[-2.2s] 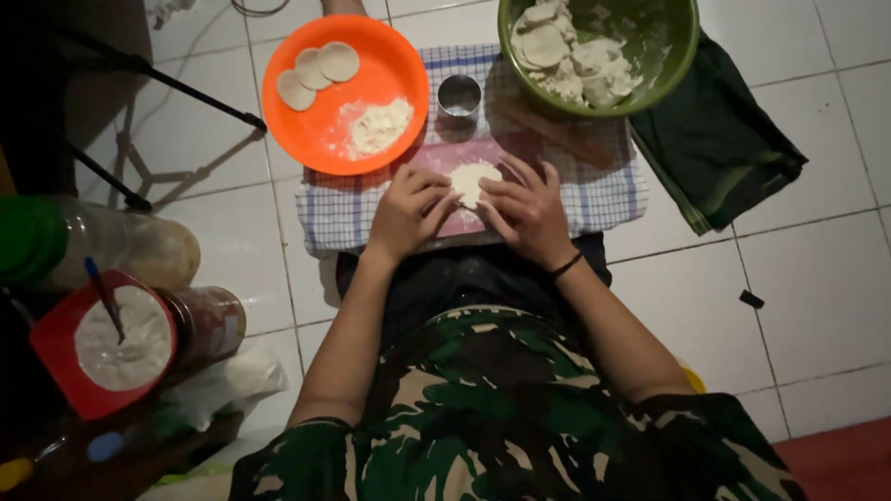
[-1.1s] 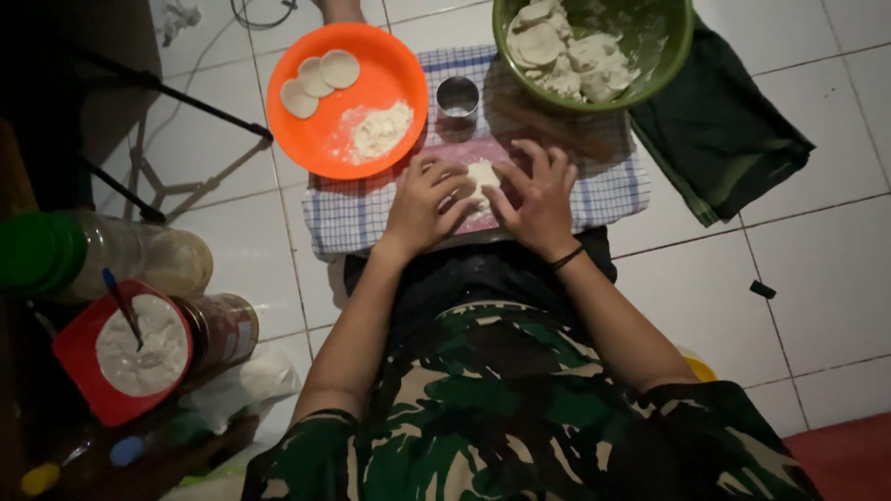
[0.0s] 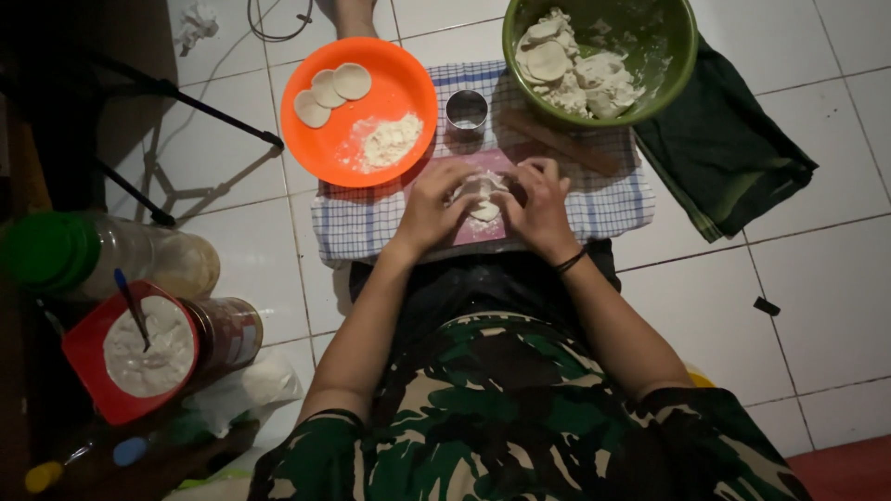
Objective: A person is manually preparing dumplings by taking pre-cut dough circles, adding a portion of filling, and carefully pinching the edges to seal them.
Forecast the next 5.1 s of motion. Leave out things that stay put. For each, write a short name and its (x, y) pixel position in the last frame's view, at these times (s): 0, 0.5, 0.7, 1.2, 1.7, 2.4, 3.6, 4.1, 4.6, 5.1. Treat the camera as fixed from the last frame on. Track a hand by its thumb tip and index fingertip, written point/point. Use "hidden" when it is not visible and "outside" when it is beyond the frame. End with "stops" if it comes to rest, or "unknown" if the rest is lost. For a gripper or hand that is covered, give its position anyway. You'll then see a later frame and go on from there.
left hand: (482, 197)/(480, 170) (469, 197)/(469, 189) (475, 190)/(474, 185) (473, 197)/(473, 181) (471, 183)/(472, 173) (470, 177)/(471, 176) (479, 191)/(475, 186) (473, 186)/(472, 179) (473, 181)/(470, 172) (481, 193)/(476, 185)

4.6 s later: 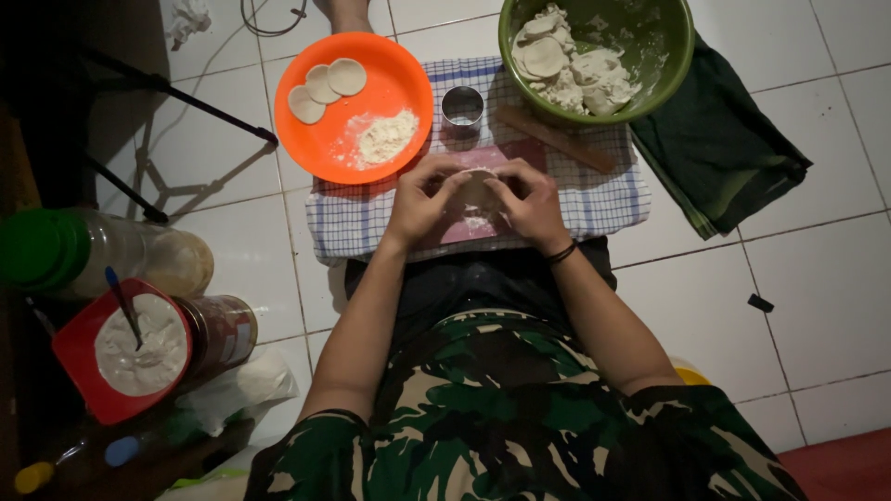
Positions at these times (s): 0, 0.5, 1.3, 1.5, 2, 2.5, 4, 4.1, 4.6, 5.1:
left hand: (470, 178)/(468, 170) (478, 191)/(473, 182) (480, 194)/(478, 172) (474, 193)/(475, 183) (474, 188)/(472, 172) (475, 184)/(474, 178) (471, 181)/(473, 175) (472, 186)/(470, 170) (464, 179)/(458, 173) (477, 192)/(474, 177)
right hand: (487, 183)/(491, 177) (484, 187)/(484, 178) (489, 183)/(493, 181) (485, 184)/(491, 182) (489, 182)/(498, 181) (481, 190)/(485, 173) (473, 200)/(480, 177) (483, 191)/(489, 175) (488, 177)/(492, 163) (489, 184)/(496, 183)

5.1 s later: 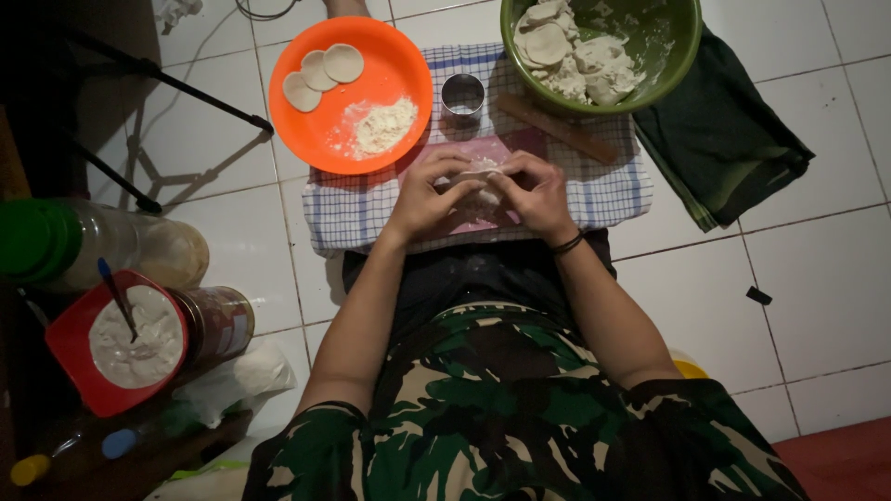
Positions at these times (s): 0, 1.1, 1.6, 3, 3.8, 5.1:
left hand: (478, 185)/(474, 170) (455, 157)/(457, 159) (471, 177)/(469, 178) (483, 194)/(475, 186) (476, 199)/(474, 197) (473, 182)/(473, 182)
right hand: (490, 177)/(497, 177) (475, 187)/(480, 178) (482, 180)/(486, 183) (488, 175)/(492, 176) (484, 183)/(487, 181) (489, 174)/(495, 173)

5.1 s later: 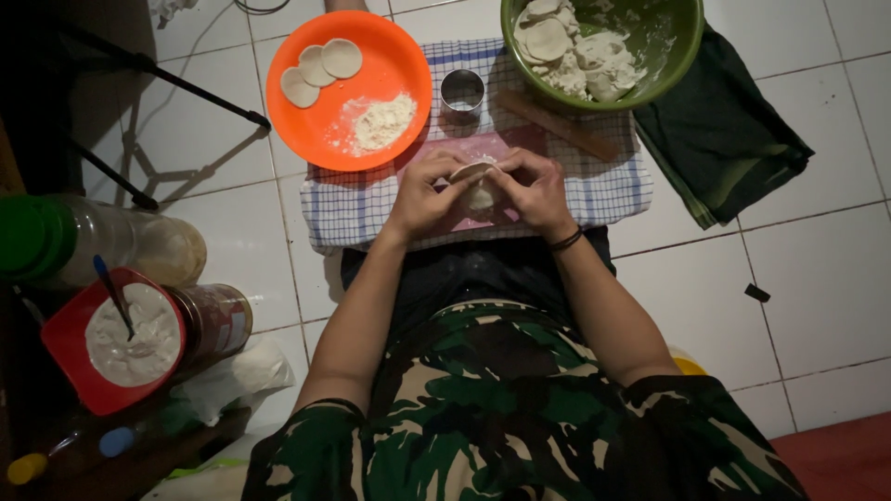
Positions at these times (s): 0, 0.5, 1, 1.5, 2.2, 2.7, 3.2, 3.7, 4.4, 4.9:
left hand: (472, 181)/(472, 181) (472, 166)/(472, 169) (483, 188)/(480, 182) (475, 180)/(477, 178) (470, 166)/(469, 160) (471, 177)/(472, 167) (474, 177)/(472, 172) (470, 172)/(466, 160) (467, 161)/(461, 151) (459, 167)/(462, 155)
right hand: (487, 173)/(493, 172) (491, 166)/(496, 138) (502, 159)/(505, 154) (495, 167)/(496, 151) (487, 170)/(491, 151) (486, 167)/(489, 160) (490, 178)/(487, 171) (489, 180)/(483, 176) (481, 173)/(479, 170) (470, 184)/(476, 156)

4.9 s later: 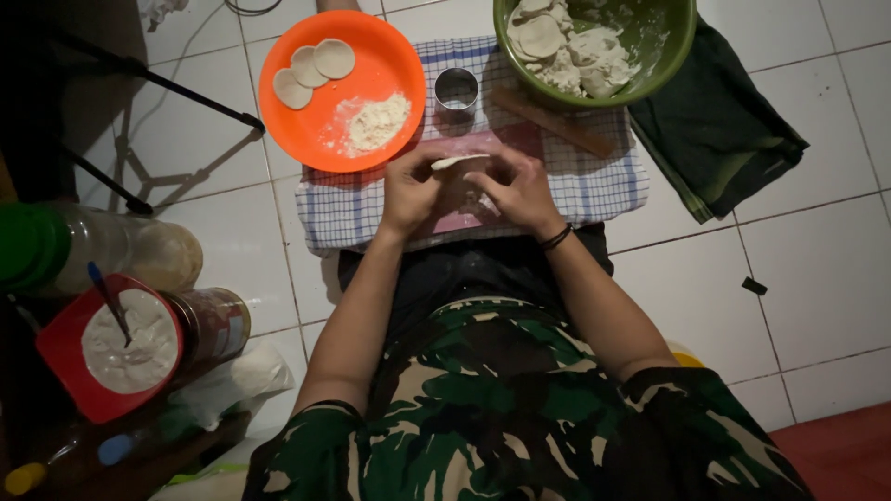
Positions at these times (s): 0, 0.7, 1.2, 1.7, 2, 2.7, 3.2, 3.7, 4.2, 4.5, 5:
right hand: (465, 181)/(471, 152) (478, 179)/(469, 152) (485, 175)/(483, 167) (475, 172)/(475, 170) (470, 170)/(473, 170) (482, 166)/(481, 162) (474, 172)/(474, 168) (471, 181)/(472, 163) (479, 168)/(479, 170) (462, 179)/(472, 156) (476, 172)/(478, 167)

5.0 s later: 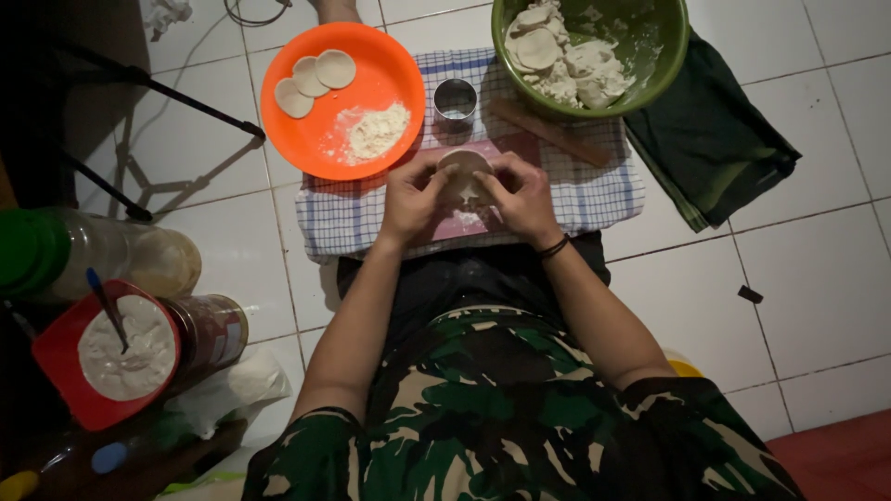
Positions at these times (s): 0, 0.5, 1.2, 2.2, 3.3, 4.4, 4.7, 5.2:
left hand: (453, 163)/(451, 162) (444, 156)/(446, 152) (440, 153)/(446, 143) (458, 171)/(457, 166) (454, 183)/(457, 158) (452, 175)/(455, 150) (458, 164)/(455, 145) (454, 172)/(461, 168)

